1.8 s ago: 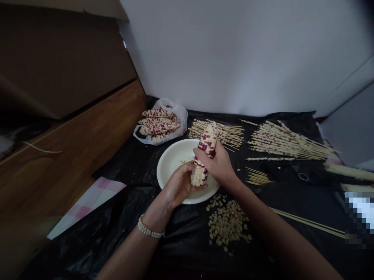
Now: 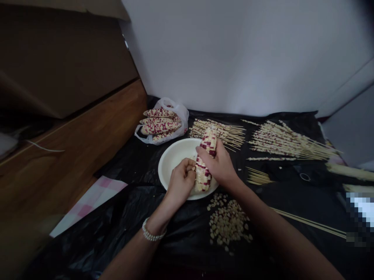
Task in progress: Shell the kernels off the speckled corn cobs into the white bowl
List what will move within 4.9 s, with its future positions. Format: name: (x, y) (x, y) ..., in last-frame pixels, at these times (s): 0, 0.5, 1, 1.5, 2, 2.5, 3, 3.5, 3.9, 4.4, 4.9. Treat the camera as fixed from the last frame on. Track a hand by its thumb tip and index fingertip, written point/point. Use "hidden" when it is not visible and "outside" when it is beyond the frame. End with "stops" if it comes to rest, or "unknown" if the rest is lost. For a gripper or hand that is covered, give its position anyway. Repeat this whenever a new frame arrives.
purple and white speckled corn cob: (206, 159) (206, 152) (205, 153) (206, 152) (205, 149) (204, 149) (204, 151) (202, 154) stops
left hand: (196, 172)/(199, 169) (193, 153)/(198, 155) (196, 160)/(196, 160) (197, 158)/(197, 159) (192, 160)/(192, 154) (191, 162)/(189, 154) (191, 160)/(192, 154) (193, 166)/(192, 158) (195, 159)/(193, 158) (195, 166)/(193, 157) (193, 169)/(193, 160)
right hand: (197, 148)/(206, 148) (202, 144)/(207, 141) (198, 147)/(206, 145) (200, 146)/(206, 143) (197, 150)/(206, 143) (197, 150)/(202, 143) (203, 149)/(203, 143) (201, 150)/(202, 146) (203, 147)/(204, 144) (201, 149)/(203, 144) (198, 151)/(201, 146)

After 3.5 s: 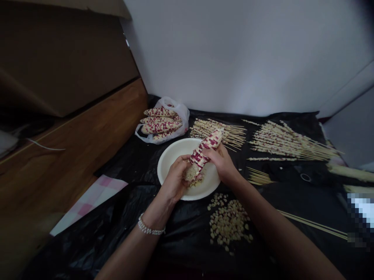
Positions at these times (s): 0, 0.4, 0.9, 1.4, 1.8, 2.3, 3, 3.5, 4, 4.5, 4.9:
left hand: (194, 166)/(193, 158) (195, 159)/(194, 157) (195, 165)/(193, 157) (194, 169)/(194, 159) (195, 162)/(194, 158) (194, 166)/(194, 159) (196, 165)/(193, 160) (192, 170)/(191, 159) (192, 172)/(191, 161) (202, 161)/(199, 158) (201, 166)/(197, 159)
right hand: (203, 149)/(203, 146) (204, 147)/(205, 143) (202, 148)/(204, 144) (200, 151)/(202, 145) (201, 150)/(203, 145) (199, 151)/(202, 145) (199, 152)/(201, 146) (197, 155)/(199, 150) (195, 155)/(198, 151) (201, 149)/(203, 145) (200, 149)/(202, 146)

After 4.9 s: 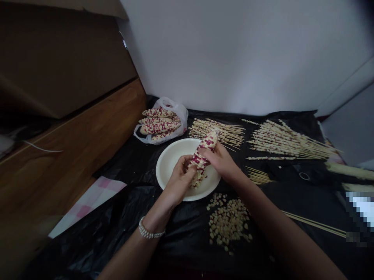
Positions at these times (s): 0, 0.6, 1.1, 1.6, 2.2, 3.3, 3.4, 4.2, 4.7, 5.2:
left hand: (199, 166)/(196, 159) (199, 164)/(197, 156) (193, 166)/(193, 166) (191, 165)/(189, 168) (200, 160)/(201, 156) (195, 171)/(197, 164) (195, 168)/(197, 162) (200, 167)/(198, 159) (195, 170)/(196, 163) (196, 157)/(197, 159)
right hand: (199, 149)/(200, 146) (201, 147)/(204, 144) (198, 149)/(208, 145) (200, 145)/(206, 144) (200, 145)/(204, 140) (192, 153)/(199, 146) (194, 151)/(200, 145) (196, 149)/(202, 143) (191, 153)/(203, 149) (198, 148)/(203, 141)

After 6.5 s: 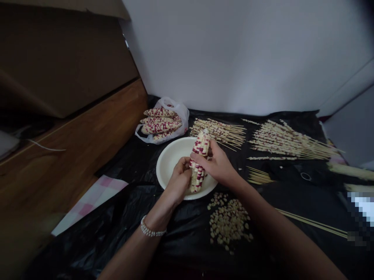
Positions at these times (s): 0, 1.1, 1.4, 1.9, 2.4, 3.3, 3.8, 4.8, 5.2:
left hand: (195, 173)/(195, 161) (202, 163)/(200, 157) (202, 163)/(199, 157) (194, 169)/(197, 159) (198, 158)/(195, 156) (193, 171)/(193, 159) (198, 157)/(196, 157) (194, 171)/(192, 157) (201, 161)/(198, 156)
right hand: (191, 155)/(200, 149) (196, 149)/(205, 144) (197, 149)/(205, 144) (193, 154)/(204, 148) (199, 149)/(204, 142) (190, 157)/(199, 149) (197, 150)/(203, 145) (190, 156)/(199, 149) (197, 148)/(205, 144)

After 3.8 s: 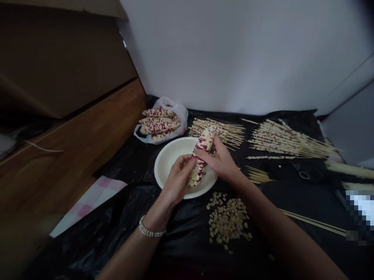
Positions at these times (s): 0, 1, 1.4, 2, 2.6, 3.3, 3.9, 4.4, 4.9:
purple and white speckled corn cob: (201, 157) (197, 159) (202, 156) (201, 155) (198, 157) (201, 155) (200, 153) (195, 154) (203, 149)
left hand: (197, 157)/(195, 157) (193, 171)/(191, 157) (200, 161)/(196, 155) (197, 165)/(195, 157) (195, 170)/(194, 161) (195, 156)/(194, 157) (196, 159)/(189, 151) (191, 167)/(188, 155) (194, 157)/(193, 156)
right hand: (196, 150)/(202, 144) (189, 156)/(198, 149) (196, 148)/(204, 144) (194, 150)/(202, 144) (189, 157)/(202, 150) (195, 149)/(204, 144) (190, 149)/(203, 142) (185, 155)/(199, 146) (199, 146)/(204, 139)

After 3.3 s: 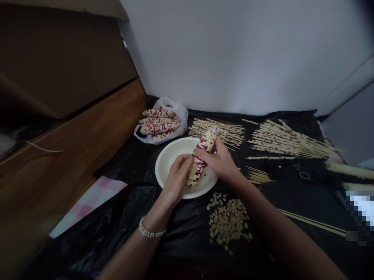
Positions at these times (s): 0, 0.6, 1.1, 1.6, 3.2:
left hand: (196, 156)/(195, 157) (197, 160)/(190, 152) (192, 167)/(189, 156) (195, 158)/(194, 156) (195, 166)/(190, 155)
right hand: (196, 149)/(205, 144) (191, 149)/(204, 143) (187, 155)/(200, 147) (200, 147)/(205, 140) (188, 154)/(197, 141)

